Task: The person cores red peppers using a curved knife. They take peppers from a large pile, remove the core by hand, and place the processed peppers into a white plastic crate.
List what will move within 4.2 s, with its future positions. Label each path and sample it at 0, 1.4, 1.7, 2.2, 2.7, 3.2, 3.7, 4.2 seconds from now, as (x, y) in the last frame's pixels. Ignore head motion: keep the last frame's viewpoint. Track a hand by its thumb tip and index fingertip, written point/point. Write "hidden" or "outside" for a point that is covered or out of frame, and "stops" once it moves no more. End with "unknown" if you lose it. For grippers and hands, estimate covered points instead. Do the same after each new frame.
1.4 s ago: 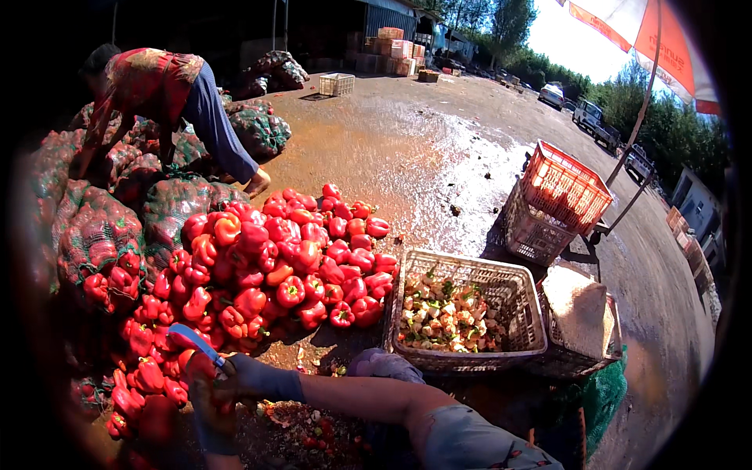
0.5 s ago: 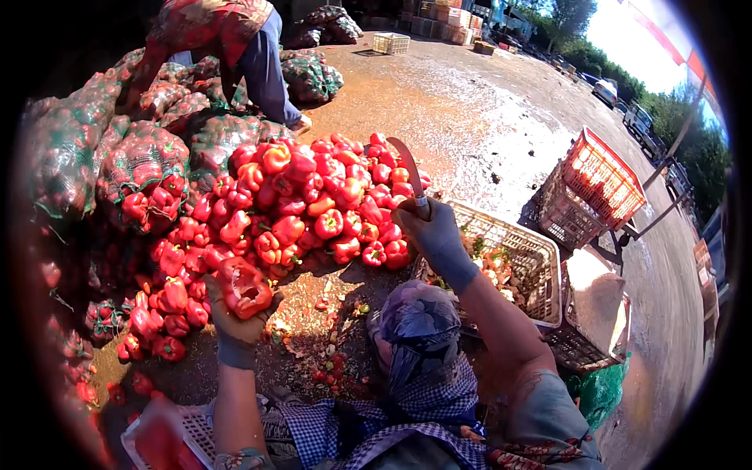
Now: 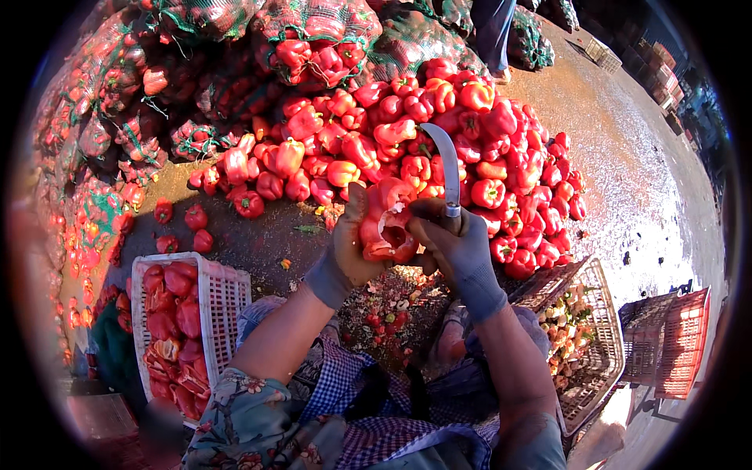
curved knife: (450, 170) (445, 175) (438, 181) (403, 190) (406, 188) (531, 219) (630, 346) (567, 198)
red bell pepper: (388, 223) (383, 210) (360, 205) (382, 222) (382, 221) (372, 216) (363, 210) (208, 286)
left hand: (349, 183)/(408, 189) (391, 207)/(382, 180) (355, 199)/(358, 178) (368, 209)/(383, 199) (371, 213)/(380, 195) (345, 187)/(379, 186) (330, 172)/(367, 169) (175, 285)/(194, 263)
right hand: (418, 219)/(414, 212) (410, 217)/(411, 226) (406, 229)/(406, 229) (386, 235)/(388, 239) (383, 236)/(384, 247) (498, 253)/(498, 255) (616, 363)/(614, 365) (526, 230)/(521, 226)

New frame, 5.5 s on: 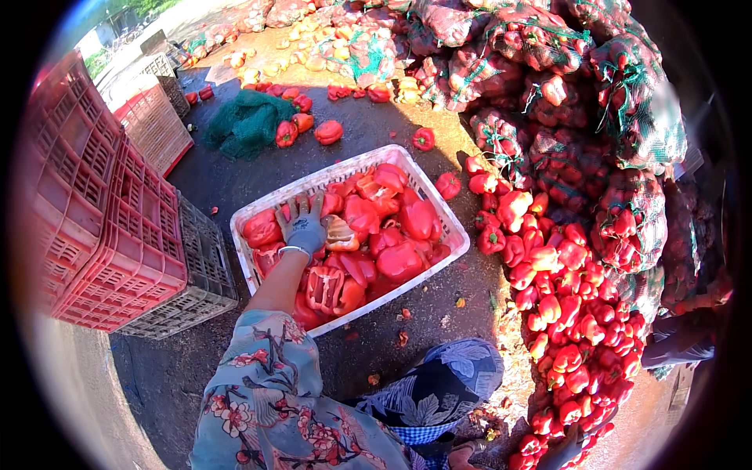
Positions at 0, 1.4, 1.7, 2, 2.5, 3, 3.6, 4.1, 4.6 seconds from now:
curved knife: hidden (604, 385) (600, 381) (596, 379) (588, 384) (586, 413) (586, 414) (559, 411) (591, 417)
red bell pepper: (513, 208) (513, 208) (513, 208) (516, 207) (514, 213) (542, 251) (600, 386) (611, 383) (572, 418)
left hand: (327, 216)/(317, 193) (509, 232)/(511, 205) (507, 221)/(508, 194) (519, 212)/(525, 186) (511, 221)/(514, 205) (537, 263)/(547, 243) (590, 405)/(614, 366) (606, 397)/(624, 363) (576, 428)/(590, 397)
right hand: (580, 425)/(575, 426) (577, 391)/(576, 390) (574, 380)/(571, 380) (571, 377)/(569, 377) (568, 382)/(565, 382) (565, 411)/(565, 409) (563, 429)/(564, 424) (543, 428)/(540, 427) (568, 428)/(595, 410)

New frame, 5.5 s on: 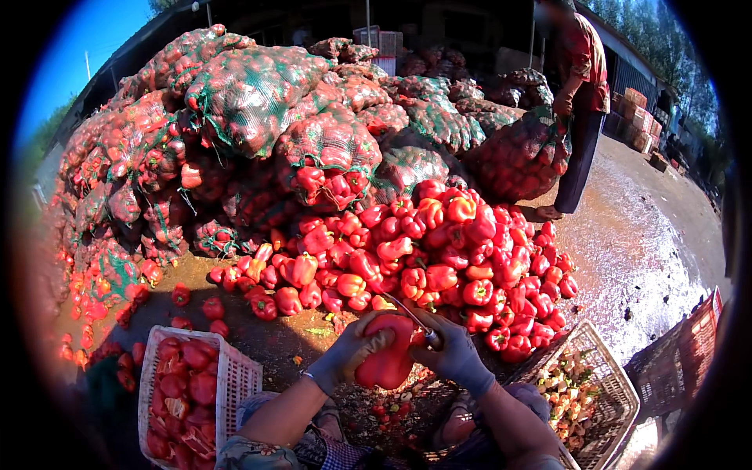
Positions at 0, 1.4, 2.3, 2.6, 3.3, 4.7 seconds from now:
curved knife: (414, 318) (422, 336) (421, 333) (404, 339) (439, 316) (403, 320)
red bell pepper: (387, 350) (395, 359) (403, 358) (400, 371) (418, 368) (385, 364)
left hand: (389, 336)/(396, 319) (403, 334)/(409, 328) (408, 350)/(406, 330) (411, 359)/(406, 343) (429, 356)/(431, 330) (396, 350)/(392, 332)
right hand: (414, 351)/(415, 312) (409, 350)/(416, 318) (413, 347)/(422, 325) (402, 357)/(414, 333) (418, 355)/(425, 331) (411, 353)/(401, 326)

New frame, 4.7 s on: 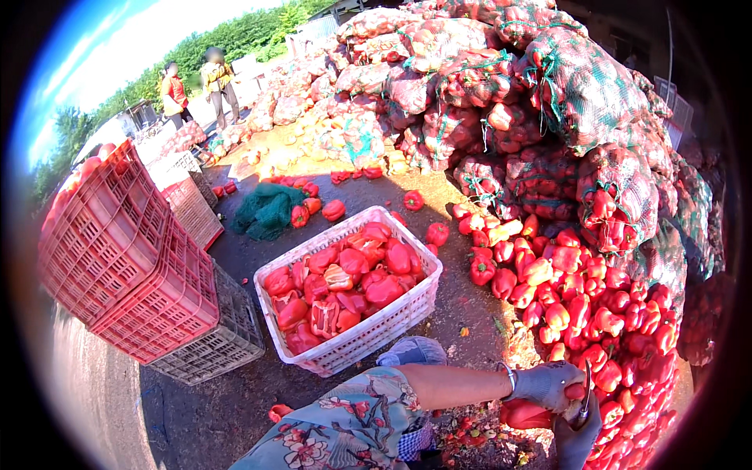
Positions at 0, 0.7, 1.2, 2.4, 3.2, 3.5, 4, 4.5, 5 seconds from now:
curved knife: (587, 388) (640, 381) (667, 402) hidden hidden hidden (652, 402) (633, 398) (632, 397)
red bell pepper: (541, 407) (550, 411) (567, 383) (411, 283) (278, 282) (290, 295) hidden hidden hidden
left hand: (563, 405)/(575, 390) (574, 411)/(586, 386) (576, 368)/(583, 355) (392, 259)/(387, 251) (277, 279)/(265, 272) (306, 304)/(304, 289) (301, 296)/(300, 282) (488, 291)/(489, 269) (508, 285)/(504, 272)
right hand: (563, 416)/(582, 391) (600, 398)/(604, 391) (650, 407)/(638, 396) unknown

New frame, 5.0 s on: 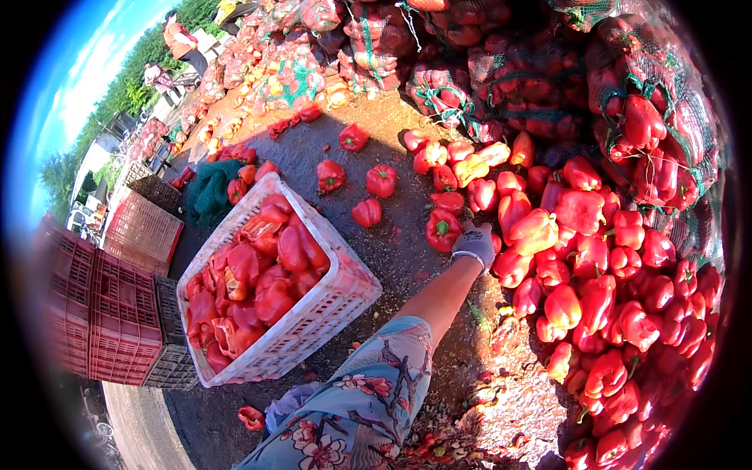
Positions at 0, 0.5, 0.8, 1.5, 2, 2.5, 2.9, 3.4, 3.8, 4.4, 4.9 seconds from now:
red bell pepper: (488, 243) (479, 266) (473, 281) outside outside outside outside outside outside outside outside
left hand: (489, 250)/(483, 228) (478, 280)/(479, 252) (480, 291)/(468, 270) outside/(556, 454) outside outside outside unknown
right hand: (563, 441)/(561, 438) (557, 441)/(556, 439) (550, 465)/(551, 462) outside outside outside outside unknown

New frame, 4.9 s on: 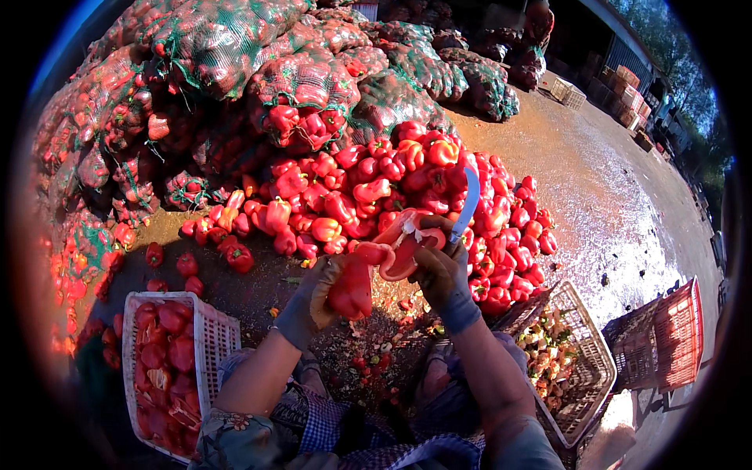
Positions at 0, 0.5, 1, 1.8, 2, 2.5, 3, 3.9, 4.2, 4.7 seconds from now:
curved knife: (466, 208) (420, 231) (401, 236) (405, 248) (468, 237) (440, 225) (409, 212) (407, 213) (403, 214) (418, 203)
red bell pepper: (378, 264) (374, 281) (367, 267) (366, 293) (372, 282) (387, 267) (364, 247) (379, 252) (376, 255) (382, 243)
left hand: (331, 262)/(343, 254) (361, 272)/(376, 270) (365, 276)/(356, 264) (360, 292)/(353, 283) (364, 277)/(362, 277) (379, 263)/(387, 257) (329, 239)/(331, 232) (159, 347)/(149, 334) (158, 328)/(147, 321) (166, 329)/(151, 321)
right hand: (415, 249)/(423, 222) (384, 272)/(392, 243) (390, 274)/(400, 248) (415, 272)/(422, 258) (458, 268)/(464, 254) (406, 286)/(404, 275) (386, 281)/(390, 246) (399, 243)/(400, 246) (382, 255)/(385, 250) (380, 254)/(386, 232)

